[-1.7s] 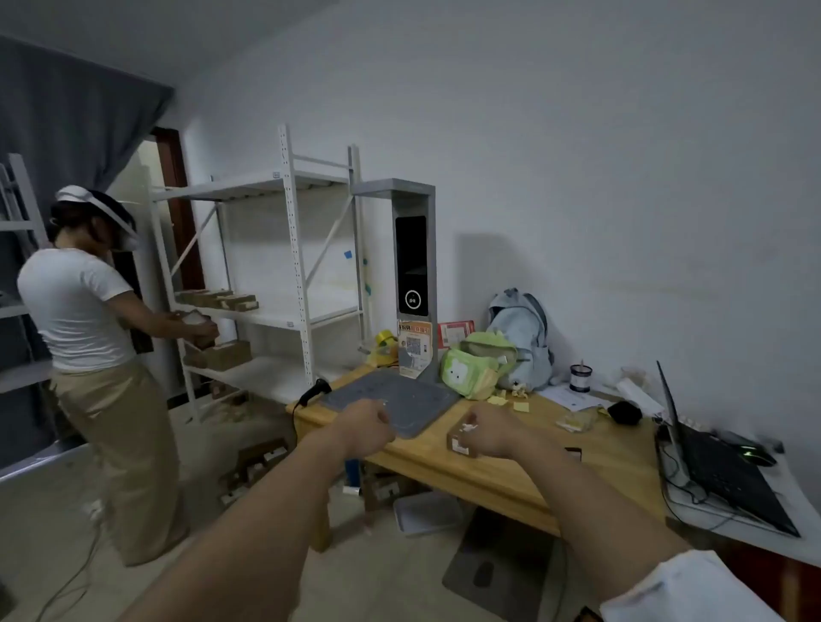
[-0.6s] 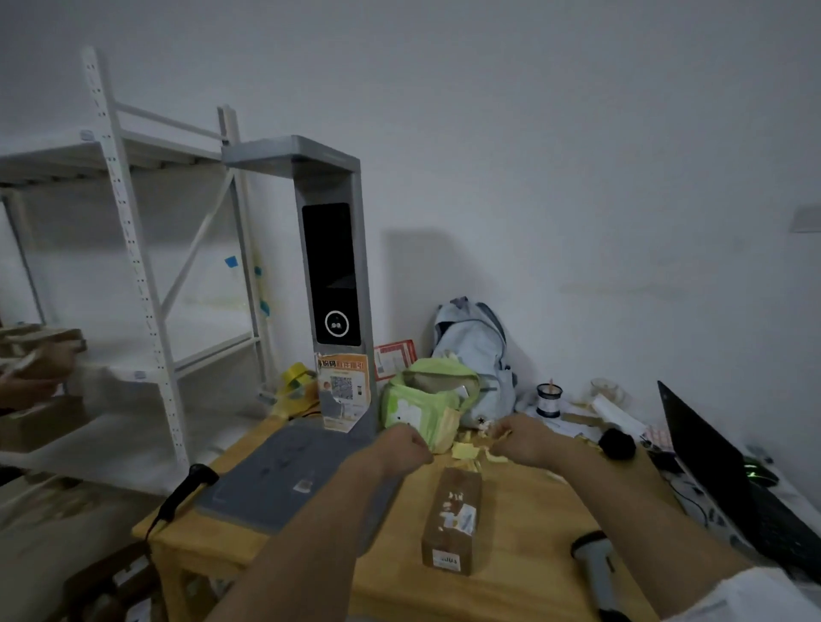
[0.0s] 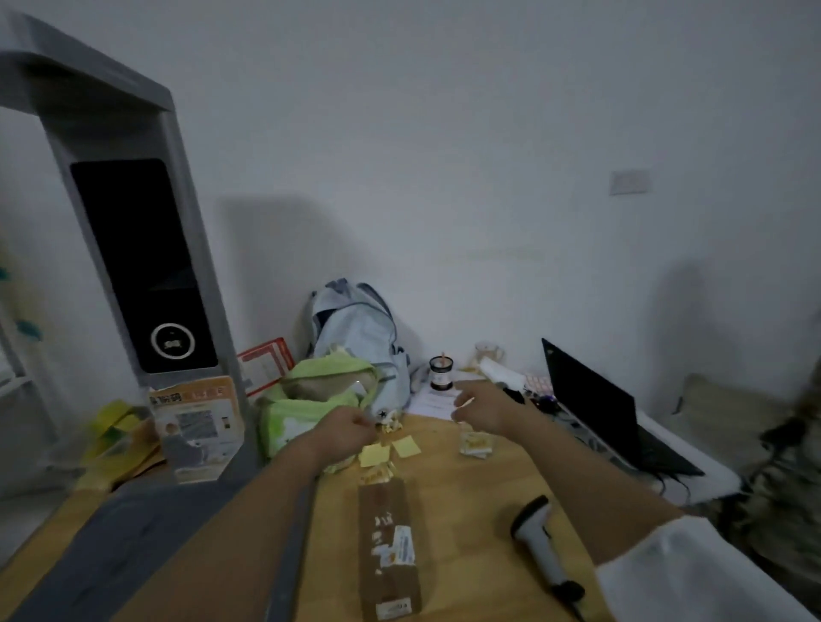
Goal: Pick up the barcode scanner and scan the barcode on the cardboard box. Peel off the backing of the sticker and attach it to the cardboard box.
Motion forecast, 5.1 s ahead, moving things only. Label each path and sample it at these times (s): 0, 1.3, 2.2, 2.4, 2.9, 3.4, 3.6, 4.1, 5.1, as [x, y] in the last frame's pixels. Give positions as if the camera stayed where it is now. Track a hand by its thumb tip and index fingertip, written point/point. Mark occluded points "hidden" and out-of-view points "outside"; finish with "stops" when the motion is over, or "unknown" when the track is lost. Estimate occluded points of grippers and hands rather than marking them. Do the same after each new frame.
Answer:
gray and black barcode scanner: [541, 545] [539, 543] [479, 449] [455, 449] [440, 499] [440, 505] [456, 499] [499, 566] [504, 578]
left hand: [375, 433]/[369, 436] [396, 516]/[399, 516] [368, 495]/[369, 500] [364, 515]/[365, 513] [378, 567]/[379, 569] [381, 572]/[378, 575] [383, 571]/[377, 573] [385, 571]/[385, 562] [326, 452]/[329, 450]
right hand: [450, 412]/[458, 404] [512, 526]/[544, 530] [477, 462]/[480, 457] [454, 461]/[459, 456] [443, 506]/[441, 500] [441, 513]/[440, 502] [452, 510]/[451, 506] [480, 553]/[496, 555] [419, 420]/[416, 414]

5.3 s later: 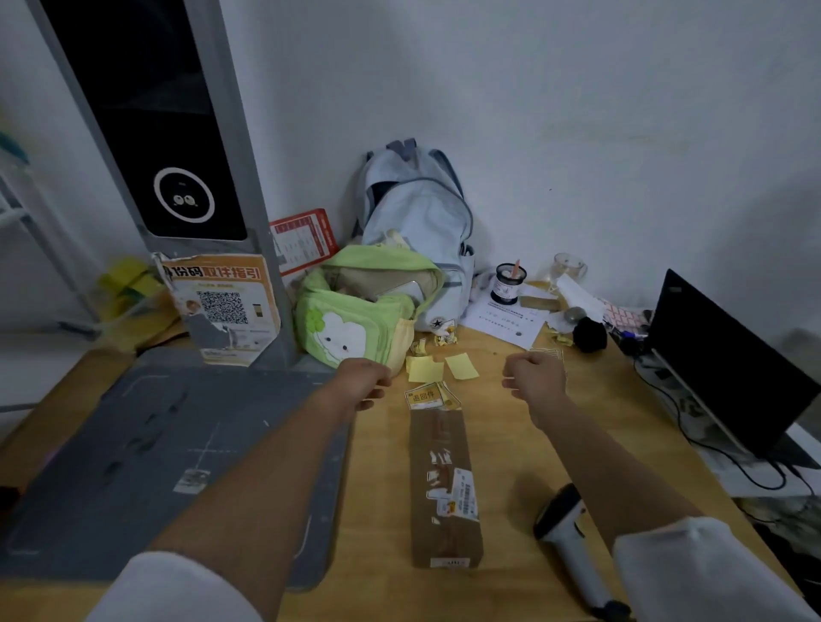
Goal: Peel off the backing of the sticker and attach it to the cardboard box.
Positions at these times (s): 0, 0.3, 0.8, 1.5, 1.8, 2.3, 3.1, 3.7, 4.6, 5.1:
yellow and white printed sticker: [426, 395] [426, 395] [426, 395] [421, 400] [417, 364] [434, 218] [640, 83] outside [440, 237] [486, 185]
yellow sticker backing paper: hidden hidden hidden hidden hidden [469, 212] [586, 131] [516, 222] [470, 326] [434, 400]
left hand: [387, 375]/[392, 375] [379, 373]/[380, 372] [393, 376]/[392, 377] [407, 396]/[410, 387] [403, 364]/[402, 353] [413, 206]/[399, 190] [626, 78]/[656, 82] outside [417, 254]/[426, 256] [504, 234]/[529, 204]
right hand: [512, 364]/[503, 361] [482, 357]/[478, 358] [451, 371]/[448, 374] [438, 395]/[430, 393] [434, 359]/[429, 352] [474, 210]/[470, 196] [655, 72]/[685, 40] [625, 173]/[621, 163] [487, 320]/[473, 311] [487, 205]/[492, 202]

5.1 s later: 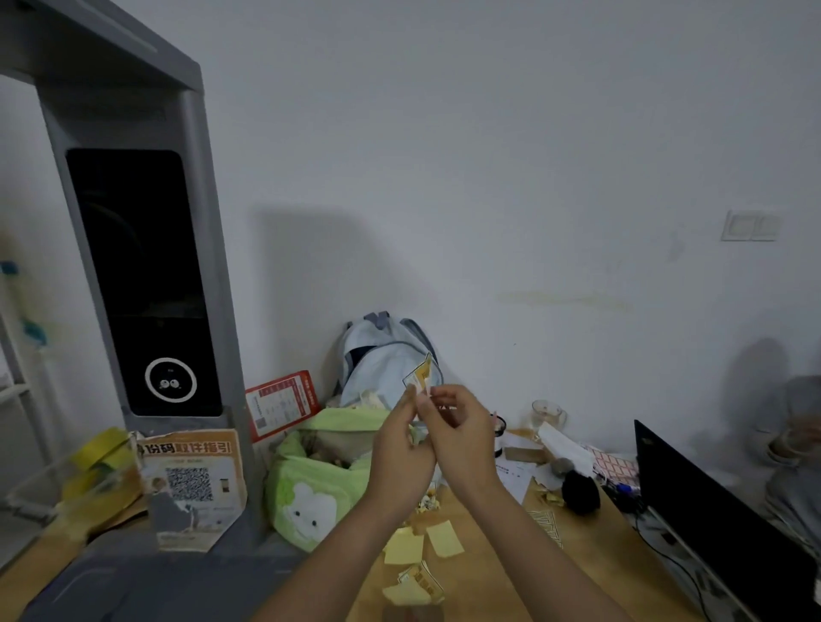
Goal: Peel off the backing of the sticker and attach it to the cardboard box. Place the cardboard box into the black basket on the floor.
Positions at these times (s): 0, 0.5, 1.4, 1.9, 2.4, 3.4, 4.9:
long brown cardboard box: [413, 614] [413, 614] [413, 614] [413, 614] [413, 614] [496, 430] hidden
yellow and white printed sticker: [418, 377] [415, 413] [411, 592] outside outside [493, 374] hidden
left hand: [438, 419]/[455, 393] [387, 407]/[383, 411] [383, 604]/[396, 574] outside outside [462, 389]/[464, 381] unknown
right hand: [420, 395]/[425, 392] [443, 410]/[432, 410] [433, 588]/[423, 577] outside outside [518, 385]/[532, 386] unknown

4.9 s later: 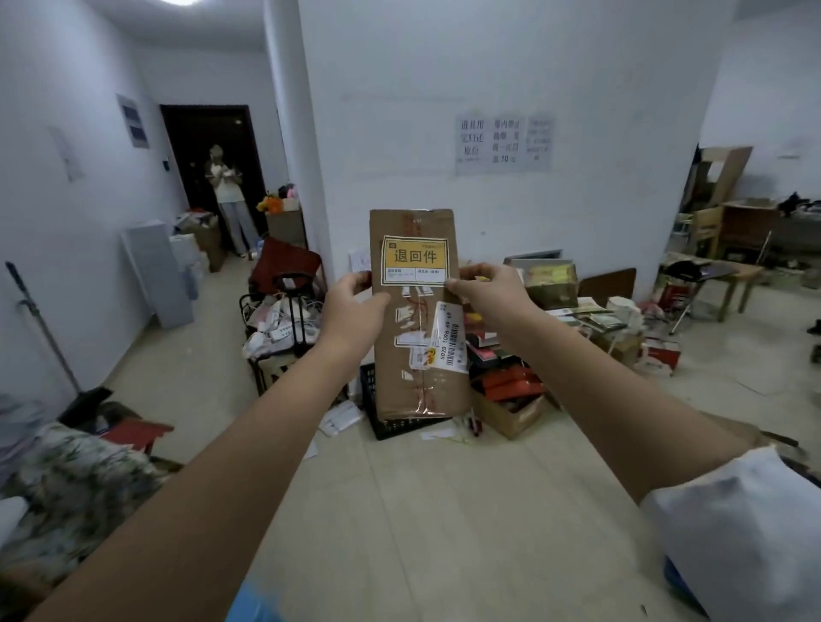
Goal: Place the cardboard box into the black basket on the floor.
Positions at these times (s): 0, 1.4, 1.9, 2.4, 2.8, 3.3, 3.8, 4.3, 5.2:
long brown cardboard box: [418, 314] [335, 238] [356, 218] [364, 217] [365, 214] [375, 248] [379, 304] [385, 351] [396, 346]
yellow and white printed sticker: [414, 260] [332, 212] [352, 198] [362, 201] [364, 200] [373, 237] [375, 297] [383, 346] [400, 343]
left hand: [387, 289]/[377, 268] [321, 224]/[314, 213] [348, 204]/[342, 197] [360, 205]/[355, 196] [356, 203]/[353, 197] [368, 237]/[366, 235] [375, 299]/[373, 297] [383, 352]/[372, 350] [383, 354]/[384, 355]
right hand: [446, 281]/[452, 276] [339, 220]/[343, 210] [359, 204]/[364, 196] [366, 207]/[371, 202] [366, 204]/[371, 202] [376, 238]/[380, 237] [378, 297]/[382, 295] [389, 349]/[390, 346] [395, 352]/[394, 349]

